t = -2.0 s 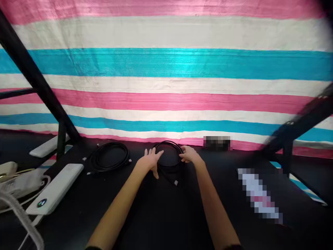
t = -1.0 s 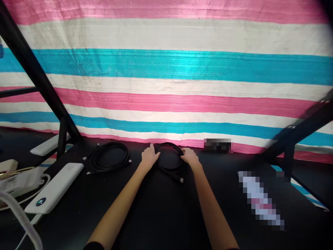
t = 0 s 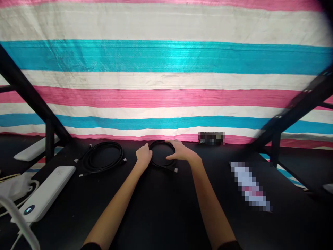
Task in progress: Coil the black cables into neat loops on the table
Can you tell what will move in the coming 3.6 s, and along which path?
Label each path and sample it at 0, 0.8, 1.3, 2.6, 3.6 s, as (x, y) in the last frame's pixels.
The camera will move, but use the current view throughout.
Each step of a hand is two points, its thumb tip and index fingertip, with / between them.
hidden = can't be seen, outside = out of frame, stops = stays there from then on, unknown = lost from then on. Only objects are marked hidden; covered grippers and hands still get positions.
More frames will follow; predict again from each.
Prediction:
left hand: (149, 150)/(148, 145) (150, 150)/(148, 148) (151, 151)/(148, 150) (151, 153)/(152, 149) (158, 132)/(157, 127)
right hand: (168, 159)/(165, 143) (162, 168)/(154, 163) (164, 165)/(156, 162) (176, 153)/(173, 144) (168, 130)/(165, 128)

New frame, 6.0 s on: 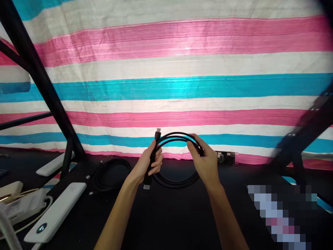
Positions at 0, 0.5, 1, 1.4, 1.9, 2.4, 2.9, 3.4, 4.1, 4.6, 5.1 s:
coiled black HDMI cable: (176, 160) (176, 165) (176, 178) (167, 151) (160, 146) (166, 138) (177, 139) (186, 136) (176, 164) (174, 166) (172, 166)
left hand: (156, 140)/(157, 157) (157, 146)/(164, 159) (173, 151)/(167, 165) (147, 136)/(140, 153) (139, 143)/(138, 161) (141, 141)/(146, 162) (167, 148)/(162, 161) (163, 143)/(156, 140) (151, 137)/(157, 154) (164, 147)/(166, 148) (163, 145)/(167, 144)
right hand: (188, 142)/(188, 134) (189, 142)/(185, 141) (174, 154)/(173, 153) (184, 141)/(175, 142) (199, 158)/(163, 140) (175, 148)/(168, 148) (190, 142)/(184, 142) (204, 139)/(196, 140) (187, 151)/(181, 151) (183, 149)/(179, 148) (185, 143)/(179, 140)

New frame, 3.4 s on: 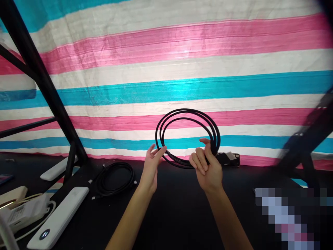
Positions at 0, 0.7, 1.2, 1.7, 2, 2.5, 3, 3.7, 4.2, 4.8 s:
coiled black HDMI cable: (188, 139) (178, 167) (176, 169) (175, 170) (174, 172) (173, 177) (173, 177) (175, 174) (173, 173) (171, 173)
left hand: (165, 146)/(158, 143) (152, 140)/(159, 158) (165, 150)/(168, 151) (164, 148)/(169, 147) (156, 144)/(163, 170) (164, 151)/(170, 165) (163, 149)/(168, 163) (166, 147)/(169, 159) (166, 152)/(170, 147) (163, 152)/(165, 150)
right hand: (206, 142)/(198, 143) (189, 154)/(183, 154) (185, 152)/(181, 151) (187, 145)/(181, 142) (185, 148)/(180, 146) (183, 150)/(176, 147) (183, 149)/(175, 145) (184, 149)/(177, 146) (181, 149)/(175, 144) (179, 150)/(173, 145)

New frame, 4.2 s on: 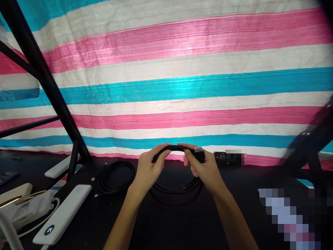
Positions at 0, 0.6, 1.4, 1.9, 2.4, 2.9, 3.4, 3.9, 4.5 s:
coiled black HDMI cable: (176, 172) (174, 172) (175, 173) (176, 173) (180, 172) (205, 144) (214, 139) (180, 142) (166, 145)
left hand: (169, 151)/(172, 146) (165, 151)/(168, 149) (167, 151)/(164, 162) (170, 153)/(172, 152) (168, 152)/(172, 153) (172, 148)/(161, 140) (183, 154)/(193, 153) (159, 145)/(167, 162) (151, 144)/(145, 163)
right hand: (184, 148)/(177, 143) (182, 149)/(175, 144) (183, 150)/(176, 146) (183, 149)/(177, 146) (185, 150)/(179, 154) (244, 140)/(226, 146) (252, 142)/(230, 149) (206, 140)/(196, 145) (185, 144)/(180, 146)

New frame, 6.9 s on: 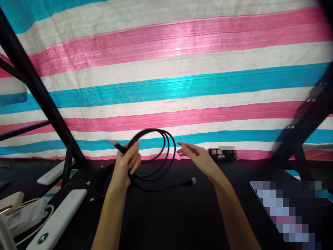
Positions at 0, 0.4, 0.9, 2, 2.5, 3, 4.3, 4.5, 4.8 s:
coiled black HDMI cable: (151, 157) (134, 145) (164, 151) (165, 146) (142, 145) (167, 169) (170, 174) (170, 175) (171, 172)
left hand: (140, 143)/(131, 159) (107, 138)/(113, 159) (139, 138)/(140, 158) (146, 143)/(145, 160) (127, 145)/(118, 170) (165, 154)/(154, 163) (172, 171)/(168, 179) (171, 165)/(170, 172) (168, 157)/(162, 164)
right hand: (182, 146)/(176, 145) (178, 148)/(162, 150) (178, 141)/(169, 141) (183, 142)/(189, 159) (199, 147)/(179, 133) (177, 150)/(183, 169) (173, 165)/(164, 158) (173, 156)/(180, 167) (176, 152)/(179, 162)

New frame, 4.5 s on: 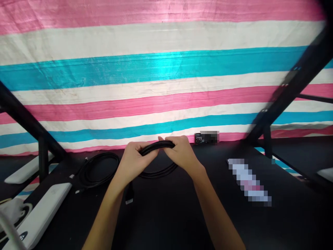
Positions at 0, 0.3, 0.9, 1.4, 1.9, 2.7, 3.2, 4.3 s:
coiled black HDMI cable: (157, 160) (159, 157) (160, 158) (160, 157) (158, 158) (158, 161) (158, 158) (160, 153)
left hand: (158, 150)/(157, 157) (155, 142)/(150, 151) (159, 146)/(159, 140) (154, 146)/(161, 136) (161, 148)/(165, 141) (165, 149)/(165, 143) (162, 147)/(160, 147) (151, 140)/(147, 150)
right hand: (161, 141)/(167, 152) (164, 138)/(167, 147) (164, 139)/(167, 150) (164, 143)/(169, 151) (164, 144)/(170, 153) (165, 148)/(169, 154) (160, 140)/(166, 152) (166, 137)/(169, 146)

